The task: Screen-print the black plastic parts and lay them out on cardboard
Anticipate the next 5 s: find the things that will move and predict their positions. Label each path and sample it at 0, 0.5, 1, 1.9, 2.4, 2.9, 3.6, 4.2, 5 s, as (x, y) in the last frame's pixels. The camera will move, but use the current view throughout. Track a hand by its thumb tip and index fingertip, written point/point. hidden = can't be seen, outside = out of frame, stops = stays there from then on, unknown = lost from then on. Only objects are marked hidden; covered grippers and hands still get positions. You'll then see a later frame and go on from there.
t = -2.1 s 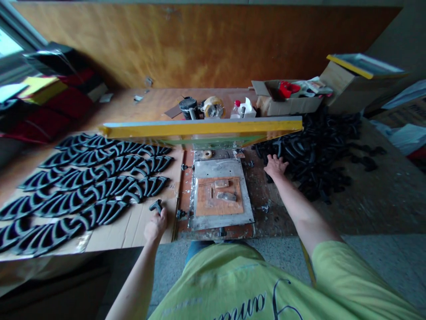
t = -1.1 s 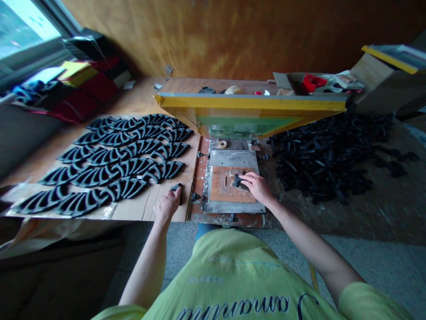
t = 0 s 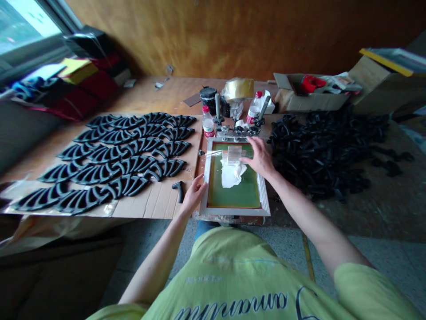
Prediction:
yellow-edged screen printing frame: (234, 178) (233, 176) (234, 177) (246, 111) (246, 111) (246, 111) (234, 178) (233, 176) (248, 147)
clear squeegee: (234, 156) (237, 184) (232, 164) hidden hidden hidden (233, 157) (238, 174) (236, 125)
black plastic handle: hidden hidden hidden (227, 175) (202, 184) (174, 193) stops
black plastic handle: hidden hidden hidden hidden (287, 162) (233, 178) hidden hidden (238, 178)
left hand: (207, 183)/(205, 176) (207, 183)/(206, 179) (207, 182)/(205, 177) (224, 176)/(229, 182) unknown
right hand: (246, 157)/(247, 142) (241, 183)/(236, 186) (233, 172)/(230, 165) (232, 180)/(234, 181) (289, 163)/(288, 157) (244, 180)/(235, 176) (244, 156)/(244, 145) (239, 180)/(234, 181) (265, 144)/(265, 145)

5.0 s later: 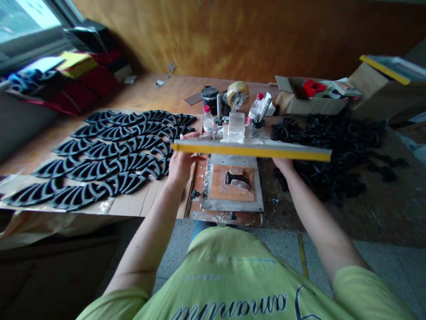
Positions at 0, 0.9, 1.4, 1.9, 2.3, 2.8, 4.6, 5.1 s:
yellow-edged screen printing frame: (248, 148) (247, 112) (247, 112) (236, 176) (232, 177) hidden (260, 113) (260, 113)
clear squeegee: (236, 126) (236, 126) (236, 126) (236, 126) (230, 161) (233, 179) hidden hidden
black plastic handle: (237, 179) (158, 200) (160, 197) (164, 193) stops
black plastic handle: hidden (281, 174) (231, 178) hidden hidden hidden hidden (157, 198)
black plastic handle: hidden hidden hidden hidden hidden hidden (289, 173) (234, 178)
right hand: (264, 146)/(265, 147) (280, 176)/(277, 172) (230, 180)/(229, 173) (262, 160)/(262, 160) (231, 167)/(232, 163) (238, 181)/(232, 181) (290, 173)/(287, 175) (240, 178)/(233, 176)

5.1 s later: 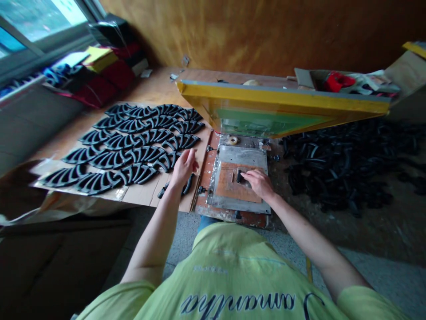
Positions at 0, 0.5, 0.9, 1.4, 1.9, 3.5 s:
yellow-edged screen printing frame: (273, 109) (246, 175) (240, 176) (240, 176) (244, 178) (277, 109)
clear squeegee: hidden (246, 141) (240, 161) (240, 177) (245, 146) hidden
black plastic handle: (242, 177) hidden hidden hidden hidden (162, 196)
left hand: (193, 150)/(197, 153) (200, 161)/(210, 164) (213, 182)/(212, 177) (213, 182)/(213, 180) (206, 169)/(209, 167) (168, 193)/(164, 198)
right hand: (247, 177)/(241, 175) (272, 163)/(265, 158) (240, 168)/(240, 163) (244, 180)/(238, 179) (259, 138)/(262, 126) (281, 165)/(279, 157)

